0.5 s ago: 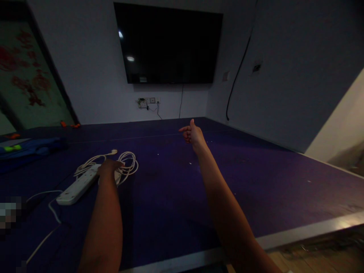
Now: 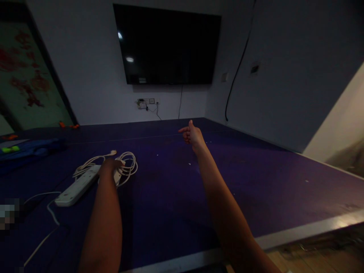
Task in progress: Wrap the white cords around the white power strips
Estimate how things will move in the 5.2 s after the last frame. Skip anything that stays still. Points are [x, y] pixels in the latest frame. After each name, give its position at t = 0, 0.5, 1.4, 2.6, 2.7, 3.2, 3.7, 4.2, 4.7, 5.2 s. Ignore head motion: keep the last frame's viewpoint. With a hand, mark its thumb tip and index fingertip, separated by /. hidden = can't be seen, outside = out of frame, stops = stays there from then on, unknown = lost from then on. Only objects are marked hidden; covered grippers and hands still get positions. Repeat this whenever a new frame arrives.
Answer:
white power strip with blue sockets and white cord: [116, 175] [123, 167] [157, 152] [165, 170] [165, 170] [164, 169] [164, 171] [158, 174] [157, 179] [155, 182]
left hand: [126, 163]/[118, 165] [131, 152]/[124, 151] [163, 134]/[154, 130] [171, 146]/[169, 151] [171, 145]/[170, 151] [156, 132]/[167, 148] [157, 131]/[163, 142] [170, 131]/[162, 122] [163, 134]/[161, 128] [158, 131]/[155, 125]
right hand: [191, 117]/[180, 132] [187, 118]/[179, 132] [171, 132]/[173, 134] [175, 135]/[175, 139] [176, 135]/[176, 139] [182, 125]/[180, 130] [187, 119]/[186, 123] [175, 122]/[175, 127] [170, 127]/[175, 133] [175, 134]/[169, 123]

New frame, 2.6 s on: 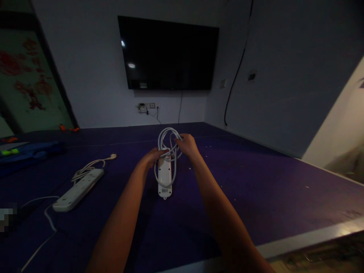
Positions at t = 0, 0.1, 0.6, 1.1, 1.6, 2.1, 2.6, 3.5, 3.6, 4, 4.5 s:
white power strip with blue sockets and white cord: [165, 174] [165, 175] [164, 174] [165, 175] [160, 179] [159, 184] [156, 187] [162, 187] [163, 186] [162, 186] [160, 195]
left hand: [171, 150]/[169, 155] [171, 150]/[170, 156] [156, 136]/[167, 153] [157, 135]/[163, 146] [171, 136]/[163, 126] [164, 138]/[161, 132] [159, 136]/[156, 130] [162, 135]/[161, 130] [162, 135]/[160, 131] [168, 140]/[160, 133] [168, 138]/[163, 136]
right hand: [176, 140]/[175, 143] [176, 139]/[176, 143] [182, 130]/[180, 135] [187, 124]/[186, 128] [175, 127]/[176, 132] [171, 132]/[175, 138] [175, 139]/[170, 128] [168, 134]/[166, 136] [168, 133]/[165, 135] [170, 134]/[166, 134] [172, 136]/[171, 135]

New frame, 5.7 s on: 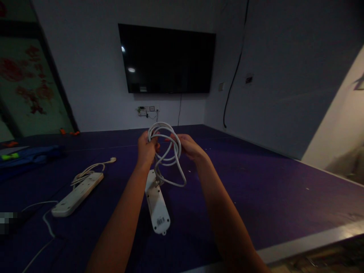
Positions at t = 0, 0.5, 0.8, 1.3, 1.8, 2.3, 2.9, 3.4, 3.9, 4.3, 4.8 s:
white power strip with blue sockets and white cord: [156, 202] [160, 203] [161, 208] [161, 209] [159, 210] [161, 210] [163, 212] [159, 212] [164, 212] [161, 212] [151, 214]
left hand: [161, 135]/[157, 135] [167, 136]/[162, 136] [174, 140]/[168, 139] [171, 140]/[167, 139] [164, 136]/[159, 136] [179, 141]/[170, 142] [178, 145]/[171, 144] [170, 142]/[167, 145] [154, 125]/[173, 141] [171, 140]/[168, 141] [144, 126]/[140, 129]
right hand: [169, 135]/[168, 144] [172, 126]/[173, 138] [179, 125]/[177, 136] [180, 128]/[181, 137] [172, 133]/[171, 141] [192, 125]/[188, 128] [203, 122]/[202, 122] [199, 121]/[197, 125] [201, 117]/[196, 125] [214, 117]/[207, 123] [220, 138]/[222, 141]

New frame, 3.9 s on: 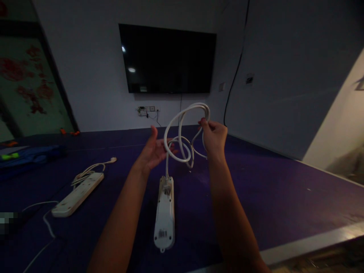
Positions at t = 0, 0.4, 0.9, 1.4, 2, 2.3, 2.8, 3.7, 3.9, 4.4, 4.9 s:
white power strip with blue sockets and white cord: [165, 213] [162, 213] [152, 214] [155, 214] [158, 214] [161, 213] [155, 215] [145, 215] [143, 213] [147, 211] [146, 212]
left hand: [156, 125]/[174, 142] [172, 140]/[170, 141] [145, 126]/[141, 129] [136, 121]/[137, 129] [152, 124]/[151, 130] [163, 126]/[161, 128] [163, 129]/[157, 123] [134, 122]/[130, 120] [134, 122]/[131, 120] [152, 135]/[149, 117] [139, 124]/[135, 118]
right hand: [202, 117]/[197, 126] [215, 117]/[209, 123] [221, 139]/[223, 141] [201, 158]/[201, 156] [188, 127]/[183, 126] [162, 148]/[165, 156] [167, 140]/[168, 143] unknown

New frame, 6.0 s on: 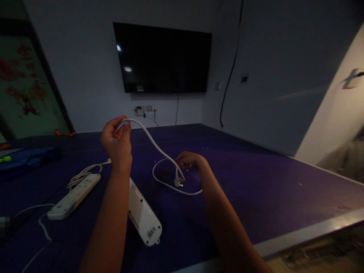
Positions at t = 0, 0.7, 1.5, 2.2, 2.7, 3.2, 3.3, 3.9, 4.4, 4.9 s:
white power strip with blue sockets and white cord: [142, 212] [136, 214] [141, 210] [146, 209] [158, 208] [164, 209] [165, 205] [168, 180] [162, 136] [158, 139]
left hand: [129, 122]/[126, 118] [110, 124]/[102, 123] [138, 127]/[133, 125] [162, 132]/[161, 130] [176, 143]/[166, 128] [188, 184]/[183, 176] [188, 185]/[185, 179] [180, 155]/[178, 158] [164, 132]/[159, 126] [171, 141]/[165, 131]
right hand: [179, 167]/[176, 168] [180, 177]/[175, 175] [211, 134]/[210, 135] [171, 130]/[168, 133] [187, 114]/[181, 127] [216, 105]/[199, 116] [218, 106]/[202, 115] [242, 117]/[227, 122] [217, 123]/[213, 129] [172, 140]/[167, 125]

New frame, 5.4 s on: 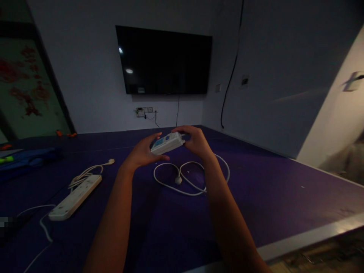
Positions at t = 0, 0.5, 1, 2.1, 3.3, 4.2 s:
white power strip with blue sockets and white cord: [163, 145] [154, 136] [142, 140] [174, 150] [160, 132] [169, 136]
left hand: [168, 159]/[163, 135] [164, 145]/[152, 136] [149, 144]/[139, 139] [179, 166]/[174, 149] [164, 140]/[151, 126] [162, 140]/[173, 147]
right hand: [180, 140]/[171, 134] [184, 131]/[181, 126] [160, 152]/[166, 157] [181, 133]/[180, 141] [169, 127]/[172, 144] [182, 120]/[182, 139]

